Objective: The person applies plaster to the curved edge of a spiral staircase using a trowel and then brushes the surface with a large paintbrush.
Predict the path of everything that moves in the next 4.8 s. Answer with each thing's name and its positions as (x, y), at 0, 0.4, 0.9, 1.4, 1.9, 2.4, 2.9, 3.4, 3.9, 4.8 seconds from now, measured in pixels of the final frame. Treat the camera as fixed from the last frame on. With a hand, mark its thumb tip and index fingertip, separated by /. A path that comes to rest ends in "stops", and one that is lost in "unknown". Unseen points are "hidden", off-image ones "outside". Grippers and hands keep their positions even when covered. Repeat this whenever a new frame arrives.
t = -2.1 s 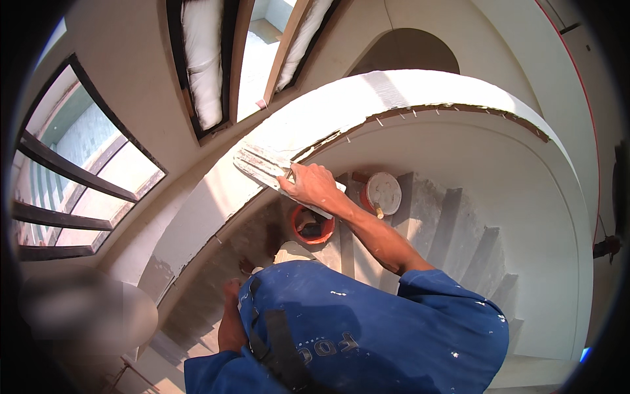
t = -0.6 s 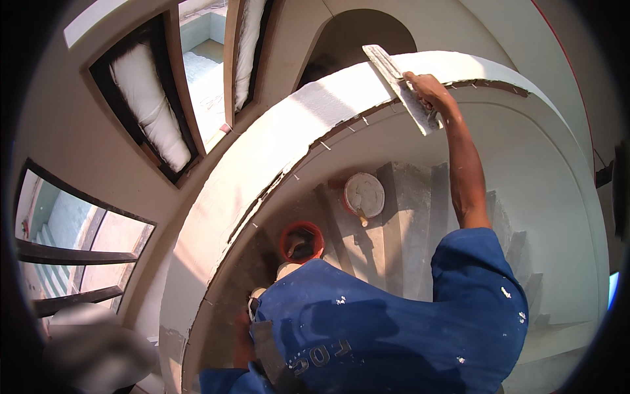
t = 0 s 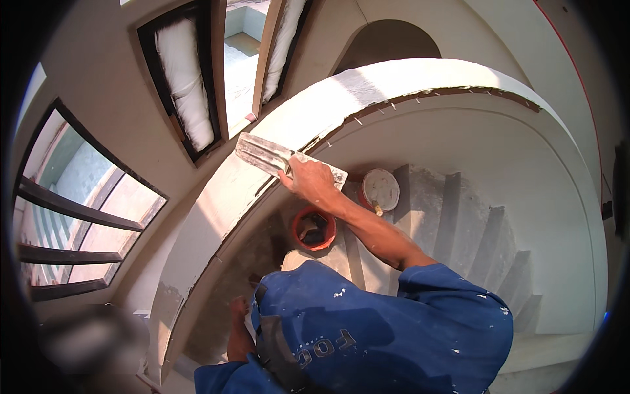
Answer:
rectangular metal plastering trowel: (290, 164) (458, 94) (291, 163) (209, 268) (210, 265) (190, 282) (190, 302) (246, 223) (207, 262) (238, 115)
thin metal putty scraper: hidden hidden hidden (246, 308) (258, 325) (271, 340) (280, 336) (262, 325) (266, 328) (263, 308)
left hand: (245, 297)/(247, 300) (241, 291)/(243, 293) (240, 294)/(242, 293) (235, 308)/(237, 306) (248, 329)/(249, 327) (260, 347)/(262, 345) (274, 347)/(276, 346) (256, 334)/(256, 333) (262, 339)/(265, 338) (260, 325)/(263, 324)
right hand: (284, 172)/(301, 168) (458, 82)/(466, 91) (292, 155)/(307, 158) (206, 271)/(217, 262) (204, 268)/(221, 261) (193, 301)/(202, 293) (195, 320)/(202, 313) (239, 230)/(251, 231) (203, 259)/(211, 265) (261, 141)/(268, 128)

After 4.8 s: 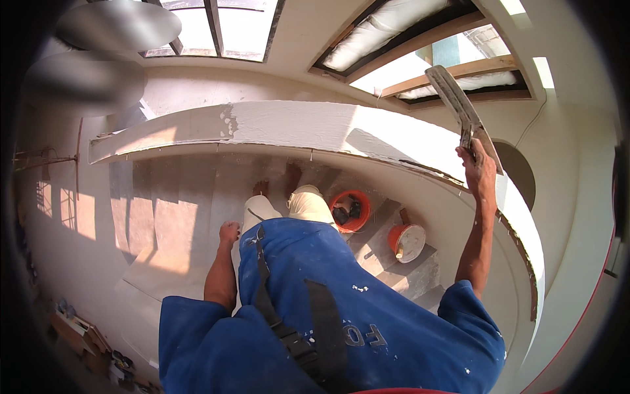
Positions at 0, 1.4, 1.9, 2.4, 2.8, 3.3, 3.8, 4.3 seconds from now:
rectangular metal plastering trowel: (466, 119) (324, 86) (264, 70) (318, 161) (270, 136) (318, 130) (483, 190) (318, 164)
thin metal putty scraper: (254, 215) (285, 236) (280, 237) (260, 235) (248, 243) (237, 250) (233, 235) (235, 236)
left hand: (237, 223)/(238, 224) (277, 248)/(278, 249) (274, 254)/(275, 253) (249, 252)/(251, 251) (236, 263)/(237, 262) (232, 260)/(233, 260) (230, 239)/(230, 237) (224, 229)/(225, 229)
right hand: (458, 148)/(465, 147) (338, 98)/(334, 92) (275, 88)/(279, 78) (318, 163)/(332, 158) (256, 141)/(266, 143) (307, 121)/(310, 130) (495, 181)/(489, 186) (318, 156)/(324, 164)

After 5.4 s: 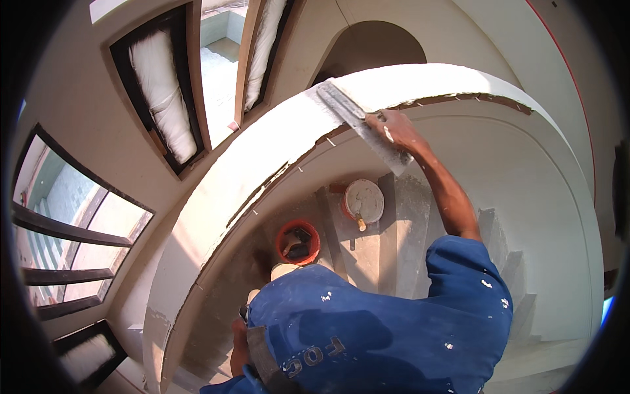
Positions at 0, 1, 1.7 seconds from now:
rectangular metal plastering trowel: (364, 126) (400, 109) (268, 272)
left hand: (244, 311)/(245, 311) (235, 287)/(236, 289) (221, 320)/(224, 322)
right hand: (371, 117)/(382, 123) (405, 98)/(412, 111) (282, 282)/(290, 275)

